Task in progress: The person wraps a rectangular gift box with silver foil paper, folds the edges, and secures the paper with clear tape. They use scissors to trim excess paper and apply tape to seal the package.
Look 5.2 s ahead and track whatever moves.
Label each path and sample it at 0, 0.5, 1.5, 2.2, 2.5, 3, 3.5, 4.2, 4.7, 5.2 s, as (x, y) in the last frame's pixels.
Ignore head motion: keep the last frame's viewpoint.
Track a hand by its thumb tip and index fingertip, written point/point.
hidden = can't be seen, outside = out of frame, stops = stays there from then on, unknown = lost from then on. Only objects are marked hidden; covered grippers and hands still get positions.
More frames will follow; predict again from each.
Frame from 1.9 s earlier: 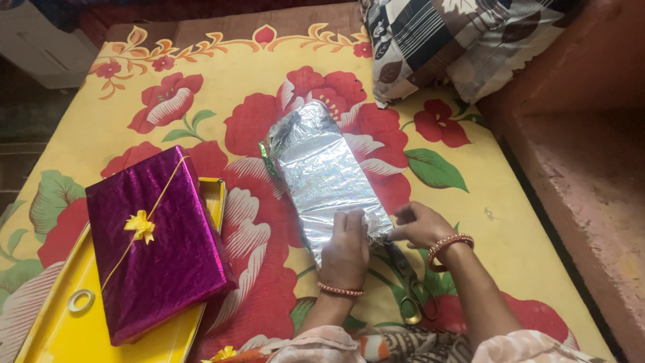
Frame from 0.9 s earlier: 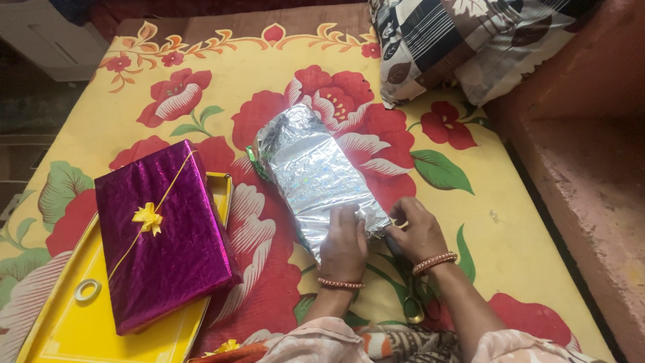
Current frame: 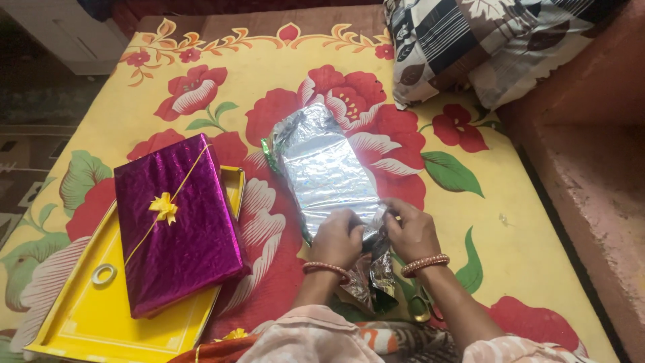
small clear tape roll: (359, 220) (353, 224) (359, 220) (361, 236) stops
left hand: (360, 225)/(354, 225) (358, 237)/(357, 229) (356, 225)/(352, 217) (381, 269)/(367, 260) (367, 269)/(370, 260) (365, 269)/(367, 265) (357, 273)/(347, 254) (359, 278)/(350, 249) (355, 276)/(345, 244) (343, 285)/(349, 262)
right hand: (388, 215)/(384, 201) (383, 217)/(380, 202) (398, 231)/(399, 220) (387, 242)/(395, 239) (383, 252)/(394, 240) (389, 249)/(397, 243) (383, 273)/(366, 258) (373, 273)/(362, 266) (368, 284)/(355, 269) (365, 278)/(358, 266)

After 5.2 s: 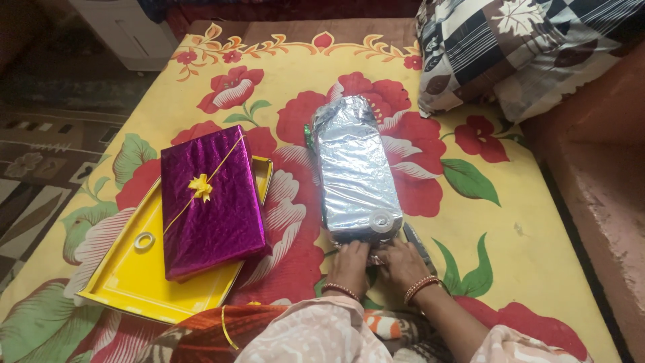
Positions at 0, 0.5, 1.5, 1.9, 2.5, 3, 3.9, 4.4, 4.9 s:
left hand: (360, 269)/(367, 249) (356, 262)/(359, 247) (361, 267)/(358, 237) (359, 265)/(358, 238) (356, 242)/(357, 230) (354, 232)/(357, 224) (361, 229)/(360, 227) (367, 224)/(365, 223) (369, 219)/(364, 218)
right hand: (380, 265)/(375, 254) (381, 264)/(375, 246) (374, 279)/(361, 245) (379, 267)/(366, 244) (376, 255)/(366, 233) (379, 255)/(371, 231) (403, 226)/(413, 216) (392, 218)/(390, 208) (395, 218)/(387, 206)

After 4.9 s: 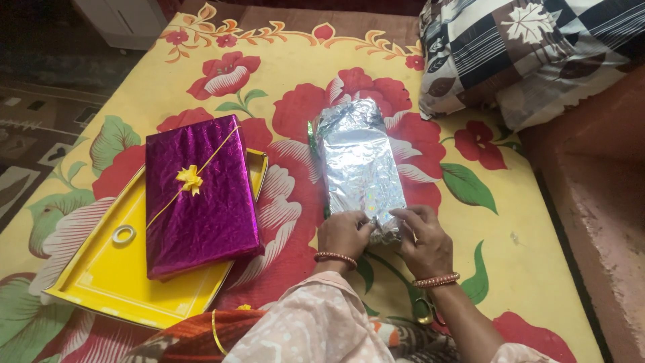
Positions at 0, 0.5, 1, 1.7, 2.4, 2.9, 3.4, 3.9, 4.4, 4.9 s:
silver foil-wrapped box: (359, 169) (334, 183) (335, 184) (339, 185) (335, 184) (340, 188) (337, 188) stops
small clear tape roll: hidden hidden hidden hidden (396, 219) (395, 215) (389, 212) (391, 214) (390, 212) (380, 216)
left hand: (373, 224)/(368, 223) (386, 229)/(376, 228) (380, 227)/(383, 224) (382, 231)/(378, 219) (396, 226)/(385, 231) (391, 220)/(383, 228) (388, 219)/(382, 226) (390, 220)/(383, 225) (390, 218)/(383, 224) (396, 221)/(384, 221)
right hand: (402, 226)/(395, 213) (408, 224)/(403, 206) (406, 224)/(412, 211) (419, 213)/(415, 210) (410, 214)/(407, 207) (394, 233)/(426, 210) (405, 244)/(428, 244) (400, 241)/(406, 236) (399, 233)/(398, 227) (391, 237)/(395, 230)

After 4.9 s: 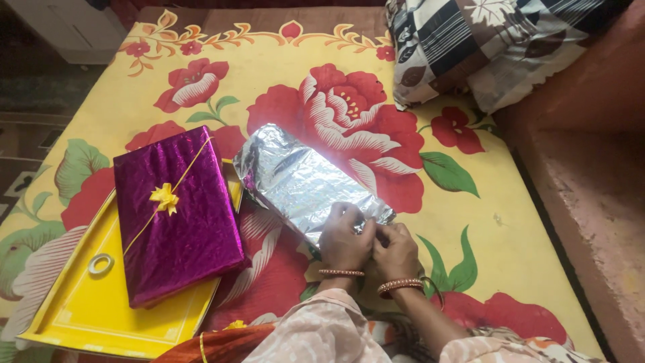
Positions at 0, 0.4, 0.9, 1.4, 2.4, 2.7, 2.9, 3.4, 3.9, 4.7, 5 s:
small clear tape roll: (355, 216) (362, 213) (362, 212) (360, 208) (359, 202) (359, 200) (358, 208) (357, 226) (348, 234) (333, 246) (332, 252)
left hand: (371, 219)/(361, 220) (366, 224)/(362, 213) (362, 225)/(353, 222) (355, 224)/(346, 218) (356, 201)/(345, 196) (359, 207)/(356, 193) (359, 214)/(359, 196) (352, 232)/(358, 213) (348, 242)/(352, 222) (325, 253)/(337, 234) (326, 255)/(333, 244)
right hand: (370, 234)/(374, 226) (370, 236)/(373, 224) (370, 234)/(369, 223) (368, 235)/(388, 219) (358, 253)/(359, 226) (357, 250)/(360, 226) (358, 246)/(361, 224) (364, 241)/(364, 217) (364, 237)/(366, 215) stops

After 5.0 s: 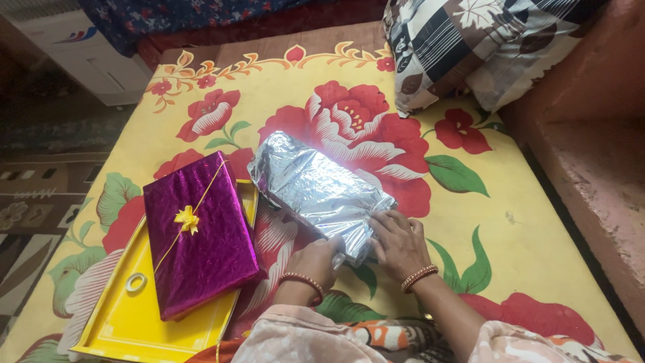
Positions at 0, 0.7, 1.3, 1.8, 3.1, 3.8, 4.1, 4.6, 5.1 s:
silver foil-wrapped box: (319, 194) (318, 193) (315, 193) (314, 189) (315, 183) (323, 181) stops
left hand: (332, 261)/(339, 250) (339, 262)/(342, 256) (339, 251)/(336, 250) (354, 214)/(347, 221) (346, 210)/(339, 205) (356, 223)/(355, 221) (353, 224)/(354, 223) (353, 222)/(352, 222) (348, 234)/(355, 231)
right hand: (371, 240)/(371, 220) (371, 240)/(371, 220) (366, 237)/(379, 218) (372, 232)/(377, 229) (381, 225)/(377, 214) (381, 220)/(397, 210) (381, 220)/(397, 211) (385, 218)/(395, 207) (382, 237)/(365, 220)

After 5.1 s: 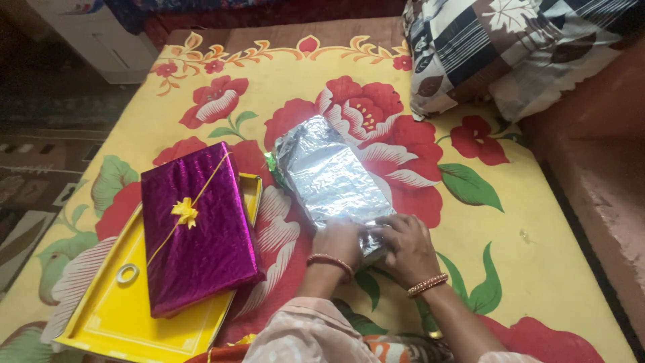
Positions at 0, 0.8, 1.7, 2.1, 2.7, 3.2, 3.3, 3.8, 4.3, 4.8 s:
silver foil-wrapped box: (332, 184) (334, 192) (345, 187) (347, 183) (349, 176) stops
brass-handled metal scissors: (428, 316) (428, 316) hidden hidden (415, 292) (426, 265) (407, 260) (352, 275) (349, 268) (352, 274)
left hand: (356, 242)/(363, 239) (343, 271)/(350, 255) (337, 259)/(334, 245) (340, 253)/(336, 241) (363, 268)/(364, 234) (368, 268)/(361, 233) (373, 260)/(359, 234) (328, 234)/(325, 244) (319, 244)/(319, 234) (318, 241)/(319, 235)
right hand: (392, 248)/(375, 228) (390, 252)/(373, 231) (370, 268)/(366, 228) (377, 275)/(372, 228) (408, 274)/(400, 242) (413, 261)/(432, 246) (399, 258)/(411, 242) (356, 297)/(354, 260) (345, 300)/(352, 280) (349, 308)/(361, 296)

